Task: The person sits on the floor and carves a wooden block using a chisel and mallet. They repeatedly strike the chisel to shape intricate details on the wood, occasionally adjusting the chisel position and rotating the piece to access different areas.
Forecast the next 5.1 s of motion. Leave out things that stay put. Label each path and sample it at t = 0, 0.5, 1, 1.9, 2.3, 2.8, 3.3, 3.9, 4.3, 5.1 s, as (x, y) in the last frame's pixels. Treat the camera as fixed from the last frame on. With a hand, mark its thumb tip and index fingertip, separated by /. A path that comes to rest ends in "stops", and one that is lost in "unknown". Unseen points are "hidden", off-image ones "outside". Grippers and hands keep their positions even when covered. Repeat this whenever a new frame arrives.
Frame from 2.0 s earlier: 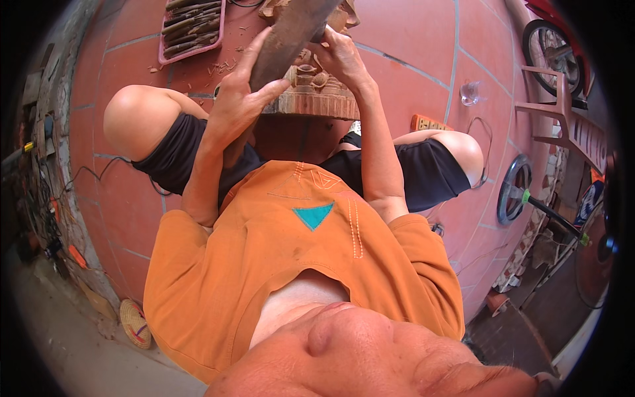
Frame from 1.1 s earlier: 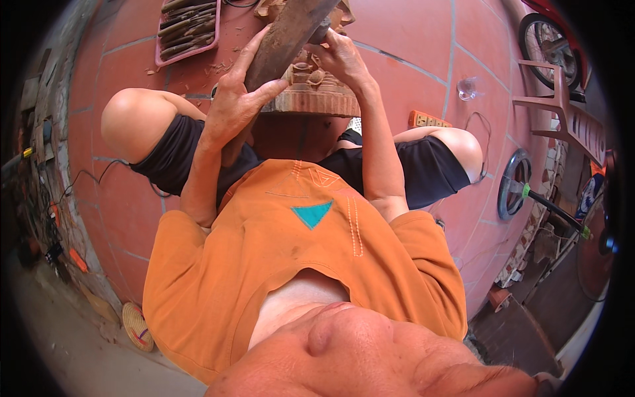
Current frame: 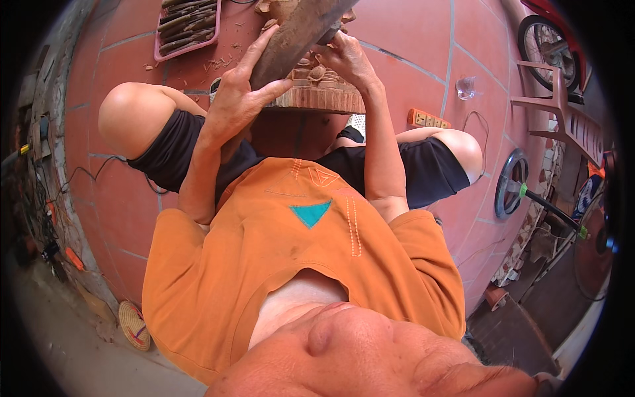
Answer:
long dark wooden mallet: (278, 56) (271, 55) (220, 68) (236, 69) (241, 70) (243, 68) (245, 69) (249, 67) (251, 62) (271, 59)
carving chisel with dark handle: (326, 36) (328, 39) (352, 30) (355, 32) (360, 36) (370, 35) (362, 42) (343, 40) (336, 38) (324, 38)
left hand: (288, 83)/(276, 29) (280, 81)/(267, 31) (238, 51)/(231, 46) (254, 53)/(248, 50) (260, 53)/(254, 51) (262, 54)/(257, 50) (265, 54)/(259, 51) (269, 54)/(263, 51) (272, 56)/(265, 49) (295, 73)/(271, 32)
right hand: (314, 48)/(316, 42) (316, 50)/(317, 43) (337, 32)/(344, 29) (344, 33)/(351, 25) (342, 29)/(357, 28) (356, 31)/(367, 23) (347, 41)/(367, 37) (326, 46)/(338, 31) (320, 47)/(328, 34) (311, 50)/(316, 33)

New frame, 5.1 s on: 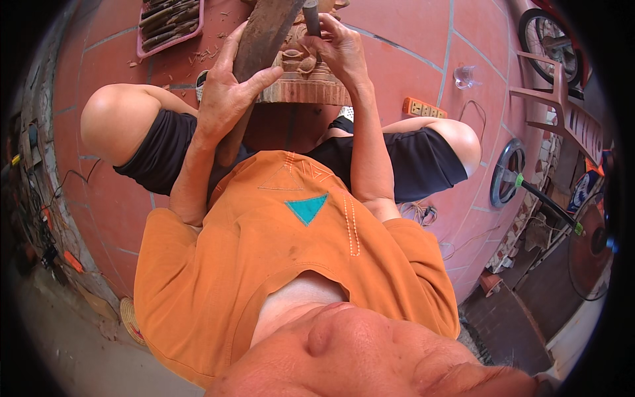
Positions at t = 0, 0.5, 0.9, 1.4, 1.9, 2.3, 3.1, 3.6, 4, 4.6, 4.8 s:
long dark wooden mallet: (254, 56) (258, 55) (255, 55) (246, 55) (246, 56) (259, 57) (271, 57) (274, 55) (278, 55) (274, 54) (289, 56)
carving chisel with dark handle: (314, 27) (312, 27) (311, 27) (309, 28) (304, 29) (316, 28) (320, 30) (320, 32) (326, 30) (334, 31) (338, 35)
left hand: (280, 69)/(254, 24) (283, 73)/(258, 25) (281, 71)/(255, 24) (277, 66)/(249, 19) (276, 64)/(245, 13) (283, 74)/(258, 19) (287, 78)/(265, 23) (289, 74)/(267, 21) (292, 74)/(272, 19) (296, 72)/(276, 15) (300, 81)/(286, 25)
right hand: (299, 41)/(305, 22) (297, 45)/(304, 25) (299, 43)/(302, 24) (298, 43)/(303, 24) (293, 45)/(298, 26) (305, 40)/(308, 23) (309, 41)/(310, 25) (311, 40)/(313, 23) (316, 40)/(317, 24) (322, 42)/(325, 23) (324, 40)/(329, 22)

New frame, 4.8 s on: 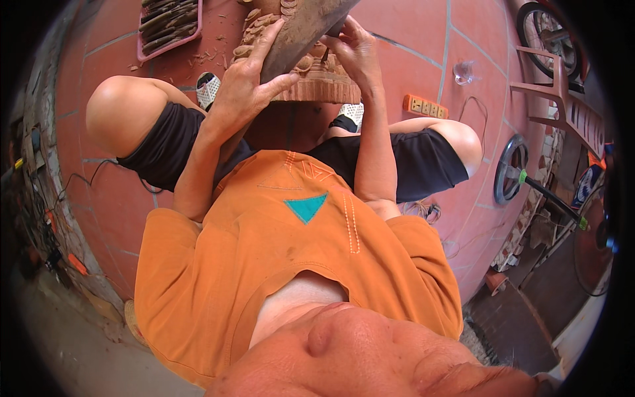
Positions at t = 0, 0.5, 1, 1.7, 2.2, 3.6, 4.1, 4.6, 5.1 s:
long dark wooden mallet: (284, 54) (290, 53) (281, 50) (283, 53) (293, 53) (262, 57) (259, 54) stops
carving chisel with dark handle: (333, 32) (336, 34) (346, 31) (344, 32) (343, 32) (320, 31) (311, 30) stops
left hand: (296, 78)/(280, 23) (303, 77)/(287, 20) (303, 75)/(282, 14) (305, 77)/(285, 15) (311, 78)/(291, 14) (284, 77)/(260, 22) (280, 73)/(255, 20) (277, 71)/(254, 19) (278, 68)/(252, 17)
right hand: (320, 38)/(324, 20) (324, 37)/(328, 21) (332, 37)/(338, 27) (330, 38)/(335, 25) (327, 39)/(334, 24) (308, 45)/(311, 25) (300, 41)/(303, 23) stops

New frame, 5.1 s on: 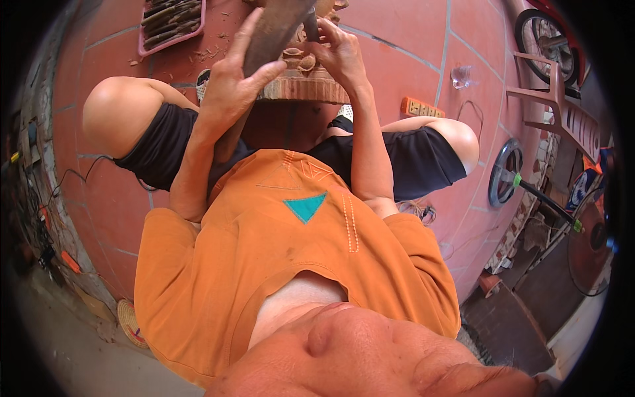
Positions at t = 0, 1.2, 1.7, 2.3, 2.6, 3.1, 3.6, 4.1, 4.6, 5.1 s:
long dark wooden mallet: (264, 48) (283, 54) (287, 54) (290, 55) (284, 54) (295, 57) (296, 57) (282, 55) (280, 56) (274, 56)
carving chisel with dark handle: (312, 31) (327, 36) (332, 36) (340, 35) (348, 35) (340, 40) (339, 41) (340, 34) (321, 40) (316, 39)
left hand: (284, 66)/(261, 14) (297, 78)/(279, 22) (303, 79)/(284, 19) (300, 81)/(283, 25) (299, 79)/(279, 22) (307, 83)/(294, 26) (304, 82)/(292, 27) (299, 80)/(278, 22) (297, 80)/(277, 23) (294, 79)/(272, 21)
right hand: (303, 42)/(307, 24) (314, 44)/(319, 28) (322, 45)/(326, 31) (328, 44)/(332, 28) (334, 44)/(339, 28) (328, 44)/(332, 27) (325, 46)/(329, 29) (325, 46)/(329, 31) (308, 48)/(313, 27) (303, 49)/(309, 30)

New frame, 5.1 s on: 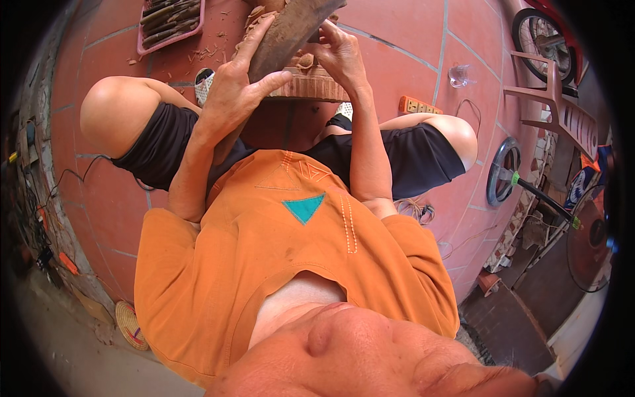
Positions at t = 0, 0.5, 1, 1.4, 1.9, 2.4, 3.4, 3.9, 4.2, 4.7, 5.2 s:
long dark wooden mallet: (273, 53) (269, 53) (272, 53) (273, 51) (280, 51) (275, 53) (278, 53) (284, 54) (284, 54) (249, 58) (221, 89)
carving chisel with dark handle: (314, 37) (311, 35) (321, 31) (320, 33) (322, 35) (336, 32) (328, 33) (345, 36) (344, 36) (345, 34) (341, 24)
left hand: (292, 75)/(271, 18) (288, 72)/(267, 15) (290, 73)/(270, 19) (294, 73)/(274, 18) (293, 74)/(276, 20) (295, 74)/(275, 18) (299, 74)/(281, 15) (300, 79)/(285, 21) (303, 78)/(286, 19) (271, 58)/(253, 13) (221, 58)/(226, 63)
right hand: (301, 46)/(307, 28) (301, 46)/(305, 28) (309, 45)/(313, 27) (309, 46)/(313, 28) (313, 44)/(315, 26) (320, 44)/(328, 30) (315, 47)/(320, 29) (331, 44)/(336, 32) (329, 43)/(335, 32) (329, 42)/(340, 33) (325, 26)/(333, 18)

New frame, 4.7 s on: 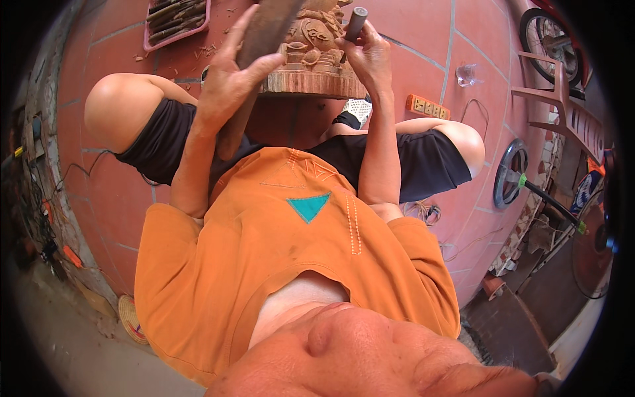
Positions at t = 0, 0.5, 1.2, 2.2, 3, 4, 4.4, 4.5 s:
long dark wooden mallet: (255, 54) (227, 84) (225, 81) (225, 78) (221, 82) (174, 43) outside outside
carving chisel with dark handle: (352, 31) (349, 21) (327, 24) (311, 32) (314, 16) (289, 12) stops
left hand: (277, 53)/(258, 8) (227, 53)/(232, 59) (223, 51)/(227, 55) (222, 49)/(228, 54) (220, 55)/(224, 60) (204, 27)/outside (225, 2)/outside (229, 20)/outside
right hand: (336, 39)/(347, 30) (333, 22)/(340, 15) (314, 26)/(320, 19) (297, 36)/(302, 31) (298, 26)/(305, 10) (271, 22)/(277, 13) stops

